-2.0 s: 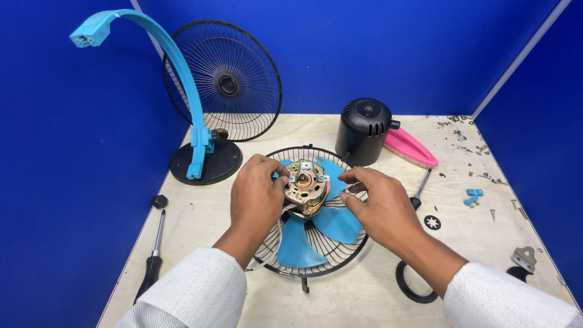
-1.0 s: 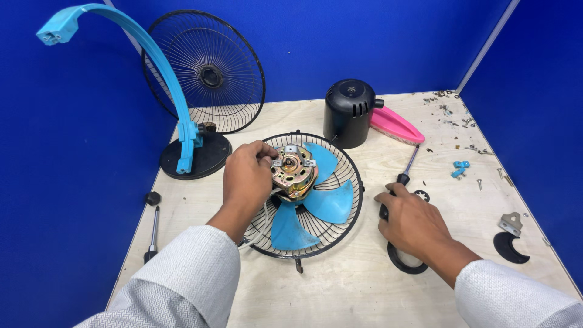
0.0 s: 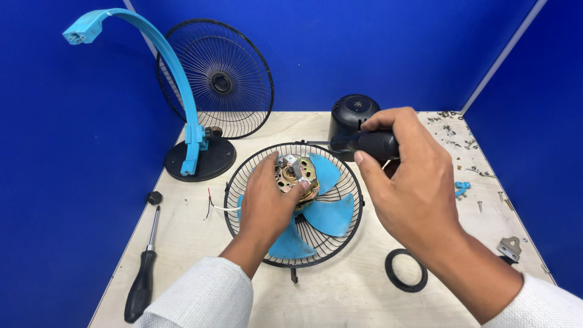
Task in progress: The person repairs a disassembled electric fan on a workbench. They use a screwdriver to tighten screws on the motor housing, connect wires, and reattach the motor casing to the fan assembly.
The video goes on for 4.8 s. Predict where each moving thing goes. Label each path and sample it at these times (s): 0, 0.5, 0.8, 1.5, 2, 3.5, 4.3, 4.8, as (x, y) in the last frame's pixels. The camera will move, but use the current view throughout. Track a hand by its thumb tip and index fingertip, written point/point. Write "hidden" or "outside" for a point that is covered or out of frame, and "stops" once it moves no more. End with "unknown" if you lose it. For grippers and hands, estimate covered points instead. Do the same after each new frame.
black-handled screwdriver: (357, 146) (336, 138) (318, 138) (302, 138) (280, 148) (300, 145) (306, 148) (288, 135)
left hand: (305, 185)/(274, 152) (304, 199)/(279, 159) (301, 196)/(281, 162) (300, 193)/(282, 159) (300, 194)/(285, 161) (308, 186)/(304, 168) (308, 189)/(306, 177) (301, 188)/(294, 172)
right hand: (361, 156)/(373, 128) (333, 134)/(347, 82) (314, 130)/(319, 78) (301, 131)/(299, 80) (273, 142)/(269, 92) (294, 140)/(295, 91) (303, 140)/(309, 92) (277, 109)/(288, 72)

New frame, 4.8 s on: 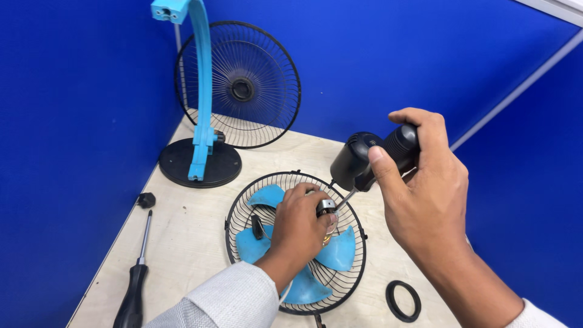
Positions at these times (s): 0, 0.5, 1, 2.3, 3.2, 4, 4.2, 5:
black-handled screwdriver: (370, 173) (356, 177) (367, 199) (378, 208) (375, 177) (375, 166) (380, 167) (377, 170)
metal fan motor with blue blades: (322, 215) (316, 218) (311, 235) (311, 236) (310, 233) (312, 217) (312, 216) (311, 221)
left hand: (336, 219)/(328, 201) (330, 221)/(321, 207) (323, 232)/(313, 217) (322, 234)/(311, 219) (322, 228)/(316, 213) (323, 214)/(317, 198) (323, 215)/(317, 200) (324, 219)/(321, 204)
right hand: (376, 149)/(396, 117) (347, 147)/(363, 93) (364, 172)/(363, 129) (375, 183)/(352, 148) (362, 188)/(368, 153) (377, 150)/(383, 121) (383, 137)/(379, 87) (372, 135)/(377, 119)

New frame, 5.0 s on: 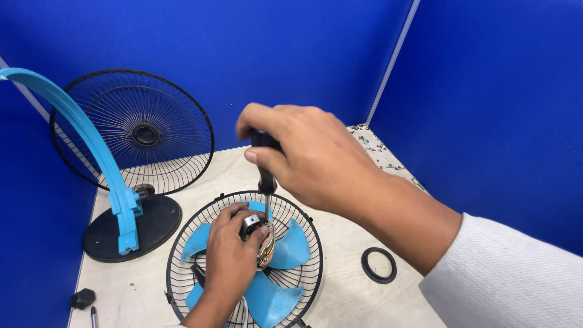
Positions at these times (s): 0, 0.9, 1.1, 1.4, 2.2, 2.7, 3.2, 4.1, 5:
black-handled screwdriver: (267, 177) (250, 168) (257, 166) (257, 172) (260, 169) (264, 170) (270, 179) (264, 177) (254, 176)
right hand: (244, 148)/(247, 129) (236, 146)/(205, 129) (225, 123)/(236, 104) (227, 129)/(248, 114) (238, 129)/(246, 110) (256, 132)/(250, 113) (251, 136)/(259, 127) (263, 152)/(243, 135) (250, 154)/(231, 127)

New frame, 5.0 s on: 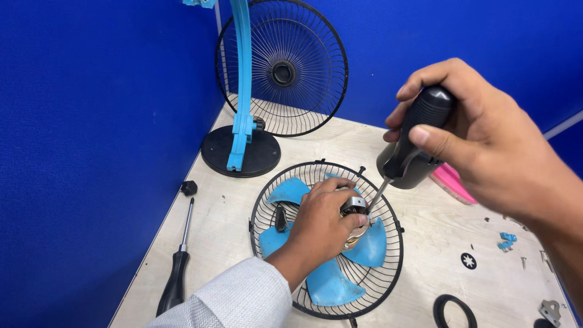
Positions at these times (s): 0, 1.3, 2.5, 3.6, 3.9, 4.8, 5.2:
black-handled screwdriver: (401, 158) (482, 191) (433, 185) (419, 175) (420, 173) (476, 175) (472, 193)
left hand: (364, 221)/(358, 200) (337, 240)/(331, 189) (348, 237)/(344, 193) (348, 238)/(345, 201) (348, 238)/(346, 200) (339, 217)/(339, 192) (358, 241)/(345, 196)
right hand: (410, 133)/(404, 97) (528, 163)/(567, 129) (444, 157)/(471, 122) (436, 141)/(433, 84) (430, 139)/(438, 81) (556, 137)/(547, 110) (540, 149)/(530, 127)

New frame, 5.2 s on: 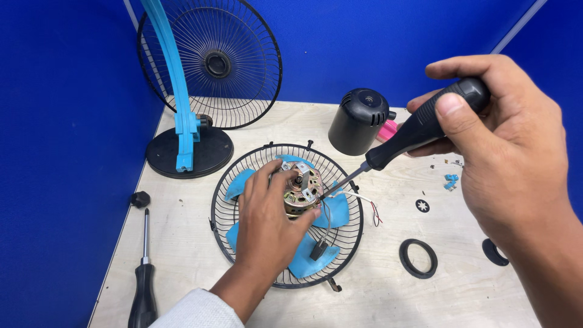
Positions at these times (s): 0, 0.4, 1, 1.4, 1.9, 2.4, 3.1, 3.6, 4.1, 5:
black-handled screwdriver: (396, 146) (390, 146) (376, 149) (386, 150) (395, 152) (400, 149) (394, 154) (396, 159) (395, 158) (394, 143)
left hand: (314, 215)/(294, 174) (319, 210)/(306, 182) (316, 209)/(308, 188) (316, 209)/(308, 188) (318, 209)/(310, 186) (315, 209)/(305, 187) (320, 206)/(307, 189) (302, 195)/(306, 187) (304, 196)/(306, 187) (296, 197)/(304, 188)
right hand: (443, 92)/(433, 73) (431, 97)/(422, 75) (412, 104)/(405, 84) (433, 98)/(420, 90) (452, 108)/(436, 105) (459, 105)/(446, 97) (454, 114)/(438, 109) (453, 115)/(435, 113) (448, 112)/(432, 108) (457, 97)/(439, 90)

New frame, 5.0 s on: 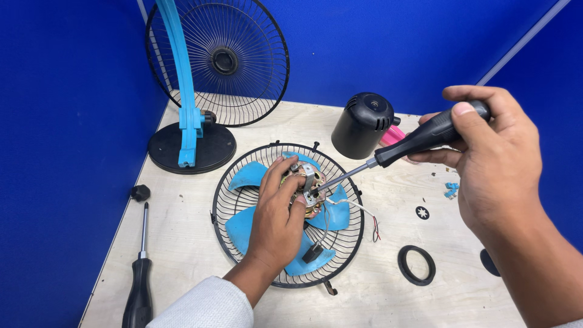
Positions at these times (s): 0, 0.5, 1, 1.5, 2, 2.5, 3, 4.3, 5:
black-handled screwdriver: (401, 149) (400, 152) (399, 157) (401, 158) (403, 160) (357, 212) (376, 247) (377, 237) (372, 244)
left hand: (300, 197)/(307, 189) (318, 214)/(308, 188) (316, 213)/(313, 192) (318, 211)/(311, 192) (312, 200)/(308, 193) (316, 216)/(310, 190) (312, 213)/(313, 187) stops
right hand: (466, 106)/(448, 98) (464, 109)/(446, 103) (459, 113)/(442, 108) (460, 116)/(444, 111) (461, 117)/(446, 109) (324, 201)/(321, 186) (319, 194)/(323, 195) (314, 197)/(324, 196) (316, 200)/(319, 194)

